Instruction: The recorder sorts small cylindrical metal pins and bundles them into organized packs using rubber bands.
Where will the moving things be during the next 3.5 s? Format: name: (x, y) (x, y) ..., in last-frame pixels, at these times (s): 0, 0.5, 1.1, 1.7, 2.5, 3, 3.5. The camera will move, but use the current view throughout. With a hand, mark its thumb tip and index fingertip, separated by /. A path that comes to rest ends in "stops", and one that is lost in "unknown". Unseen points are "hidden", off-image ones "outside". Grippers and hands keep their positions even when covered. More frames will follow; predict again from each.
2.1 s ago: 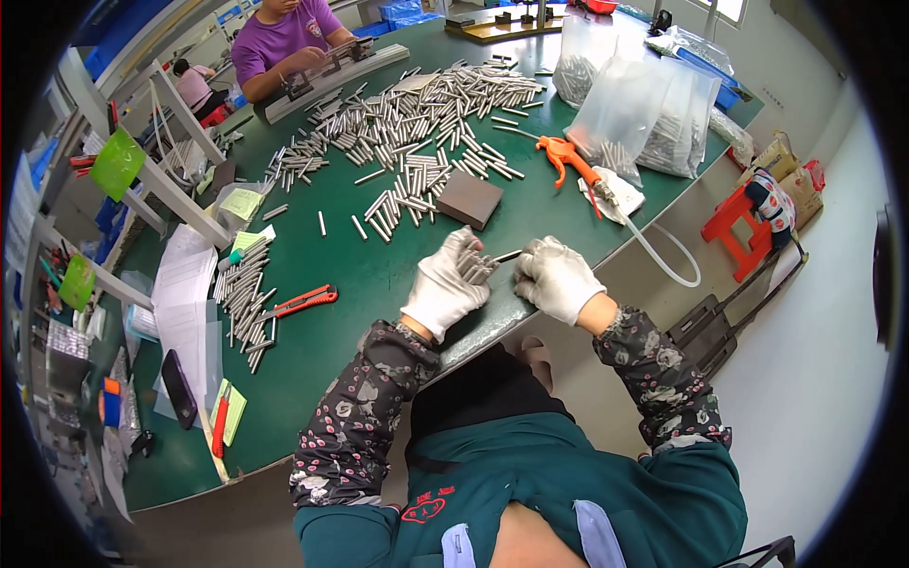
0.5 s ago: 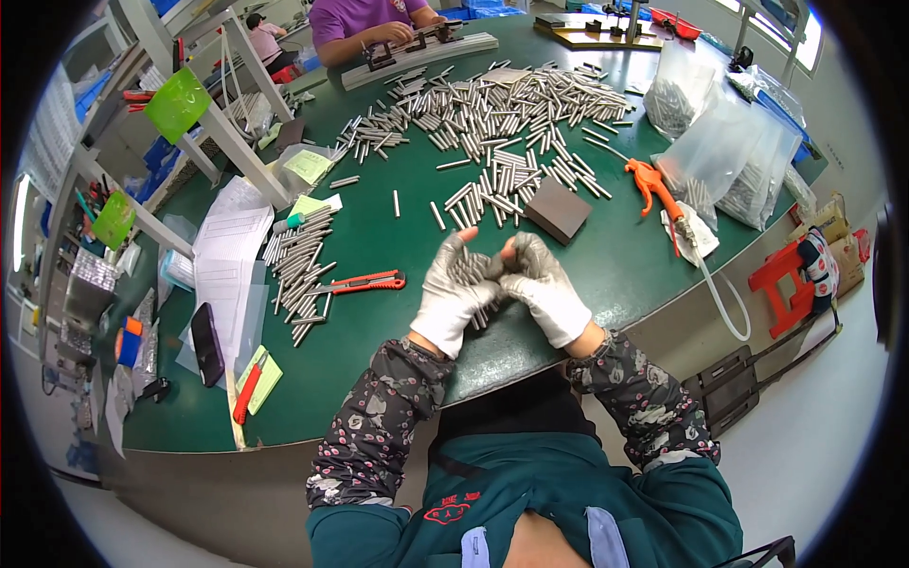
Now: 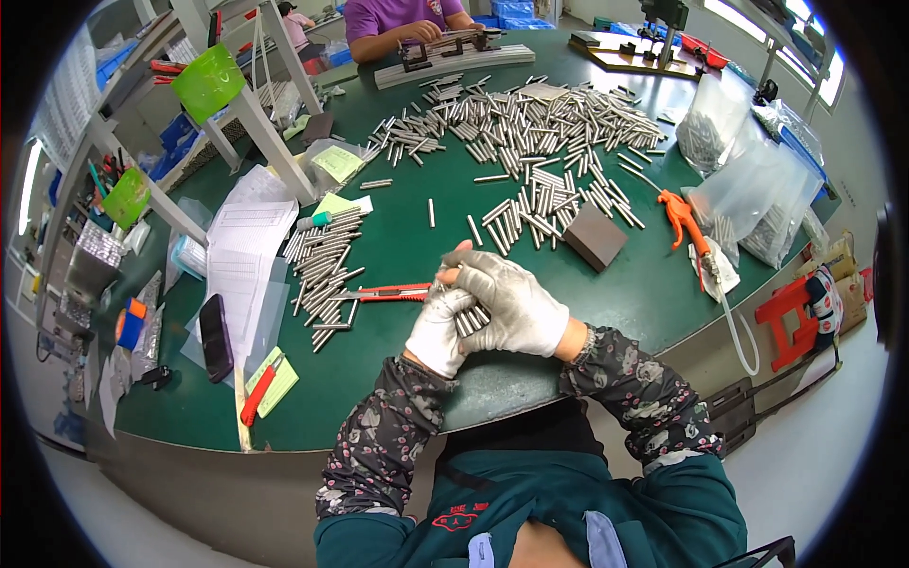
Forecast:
left hand: (471, 292)/(464, 245) (467, 304)/(464, 257) (483, 310)/(470, 261) (478, 311)/(474, 261) (479, 310)/(474, 264) (483, 312)/(489, 277) (481, 310)/(488, 292)
right hand: (461, 343)/(447, 269) (465, 342)/(440, 281) (463, 353)/(443, 285) (465, 348)/(445, 267) (473, 343)/(449, 264) (471, 334)/(458, 268) (483, 342)/(457, 274)

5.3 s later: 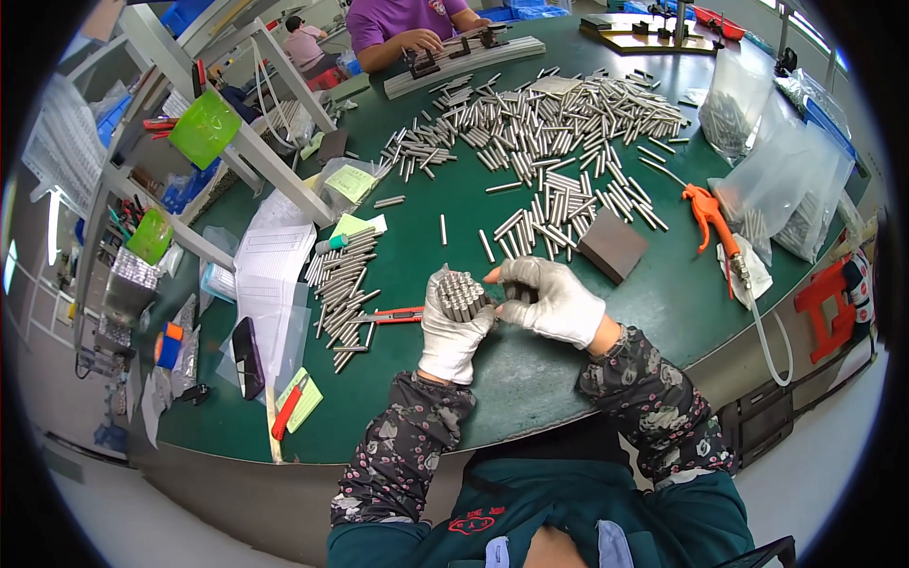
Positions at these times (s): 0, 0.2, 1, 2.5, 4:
right hand: (499, 315)/(489, 274) (492, 316)/(486, 286) (492, 321)/(486, 292) (489, 310)/(485, 282) (492, 307)/(491, 291)

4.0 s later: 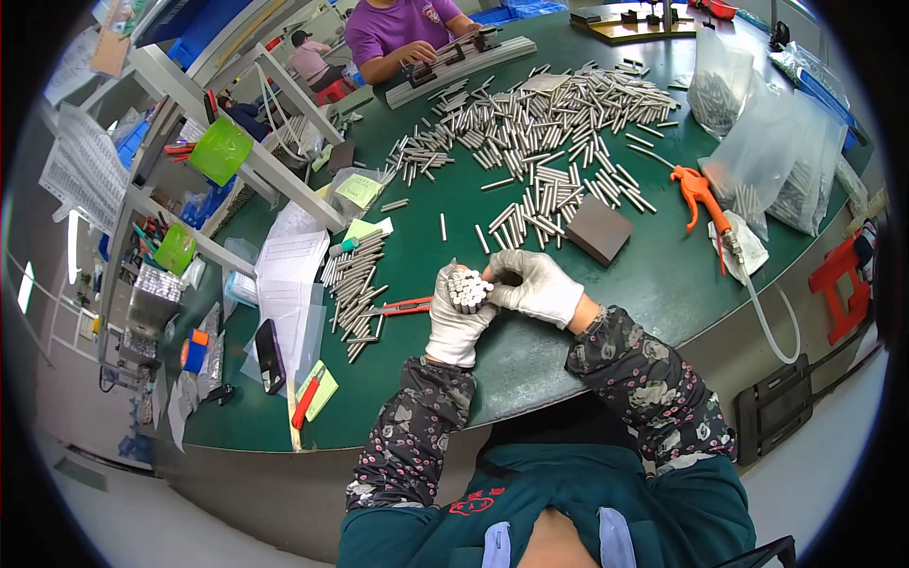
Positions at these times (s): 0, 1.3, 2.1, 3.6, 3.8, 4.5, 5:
bundle of metal pins: (467, 290) (469, 290) (473, 290) (491, 281) (497, 293) (492, 282) (480, 280)
metal pin: hidden hidden hidden (474, 256) (424, 296) hidden hidden
left hand: (494, 306)/(461, 262) (499, 313)/(468, 266) (503, 304)/(474, 266) (515, 296)/(493, 256) (532, 296)/(515, 254) (519, 290)/(494, 253) (514, 298)/(483, 257)
right hand: (486, 296)/(484, 282) (480, 296)/(478, 284) (491, 285)/(489, 280) (481, 239)/(487, 236) (417, 272)/(414, 263) (436, 259)/(429, 252) (496, 286)/(491, 277)

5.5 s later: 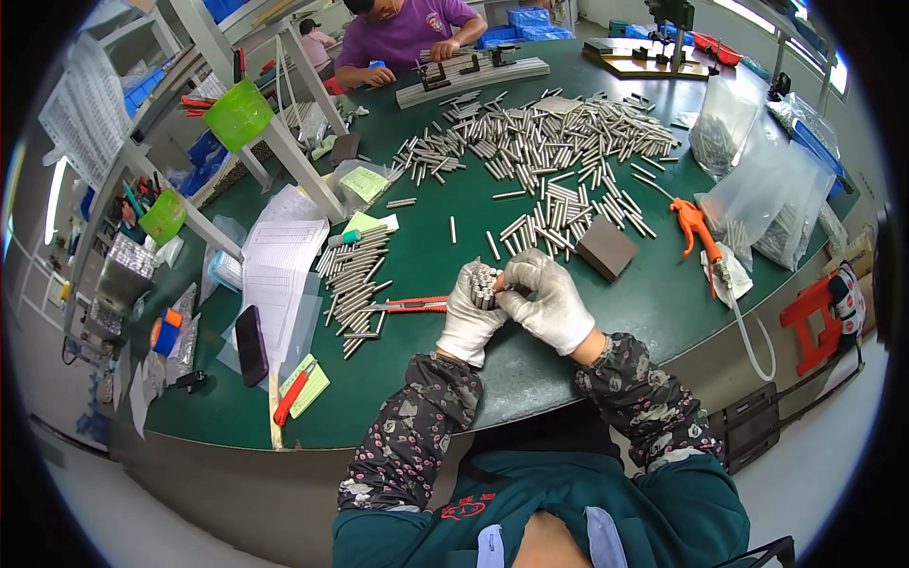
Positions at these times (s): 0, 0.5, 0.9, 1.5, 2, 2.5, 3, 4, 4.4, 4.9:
left hand: (516, 304)/(488, 263) (529, 294)/(503, 267) (529, 298)/(510, 265) (530, 287)/(512, 259) (517, 308)/(496, 271) (513, 309)/(490, 270) (512, 308)/(490, 265) (503, 295)/(487, 279) stops
right hand: (503, 300)/(503, 287) (499, 291)/(502, 283) (439, 268)/(437, 262) (414, 263)/(405, 255) (510, 280)/(503, 276) stops

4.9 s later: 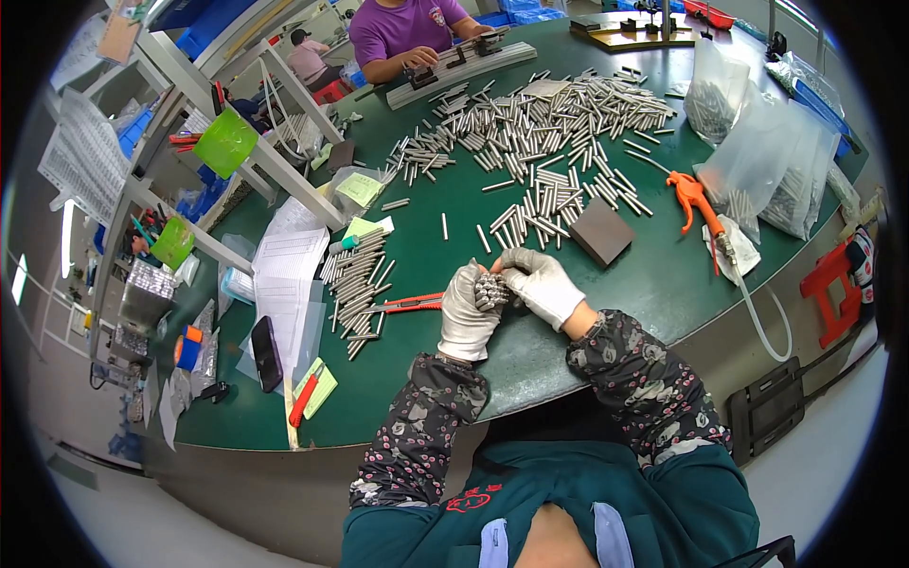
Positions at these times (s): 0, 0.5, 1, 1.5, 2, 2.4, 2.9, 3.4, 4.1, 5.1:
metal pin: hidden hidden (485, 272) (442, 251) (363, 283) hidden hidden hidden hidden hidden
left hand: (500, 289)/(483, 272) (500, 287)/(484, 267) (505, 286)/(485, 265) (506, 281)/(482, 250) (497, 274)/(482, 243) (509, 289)/(482, 258) (500, 287)/(483, 266) (505, 282)/(494, 265) (512, 291)/(493, 257) (520, 286)/(494, 252)
right hand: (501, 273)/(491, 273) (497, 290)/(492, 279) (497, 269)/(499, 260) (457, 232)/(449, 227) (372, 270)/(372, 267) (498, 257)/(495, 252) (499, 273)/(493, 269) (487, 276)/(485, 265) (485, 263)/(482, 253) (474, 231)/(472, 226)

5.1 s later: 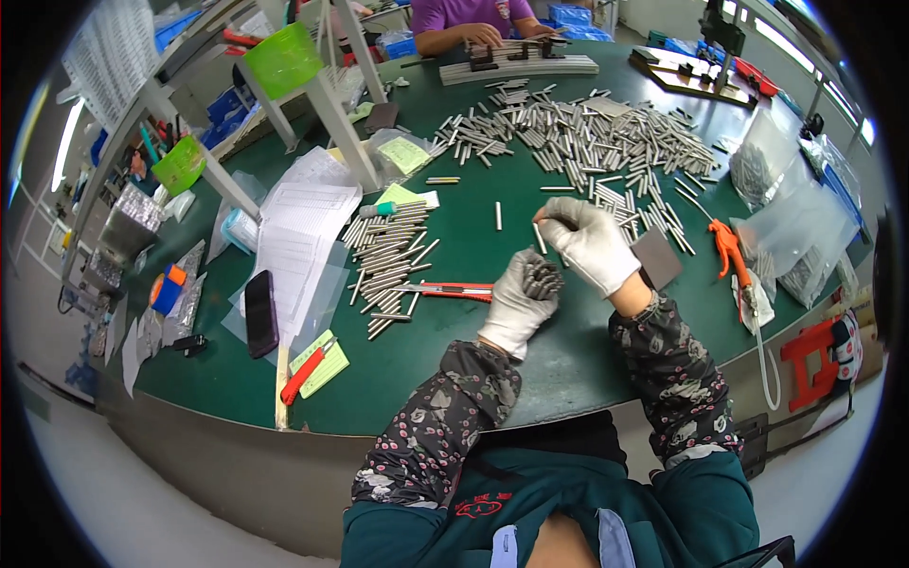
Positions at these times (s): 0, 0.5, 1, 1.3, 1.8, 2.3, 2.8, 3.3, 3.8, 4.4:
bundle of metal pins: (541, 280) (526, 287) (525, 290) (528, 294) (549, 295) (544, 290) (540, 285) (523, 293) (528, 298) (514, 281)
metal pin: hidden hidden hidden hidden (542, 273) (446, 254) hidden hidden hidden hidden
left hand: (560, 294)/(542, 254) (542, 300)/(529, 262) (537, 282)/(528, 270) (544, 300)/(537, 271) (559, 298)/(551, 258) (563, 297)/(555, 257) (562, 297)/(557, 264) (536, 294)/(539, 268) (545, 312)/(551, 276) (540, 304)/(519, 255)
right hand: (540, 229)/(536, 224) (547, 279)/(539, 272) (546, 285)/(540, 272) (553, 276)/(549, 271) (549, 272)/(545, 263) (444, 220)/(445, 217) (481, 235)/(478, 224) (528, 321)/(518, 250) (533, 322)/(521, 258) (544, 315)/(539, 258)

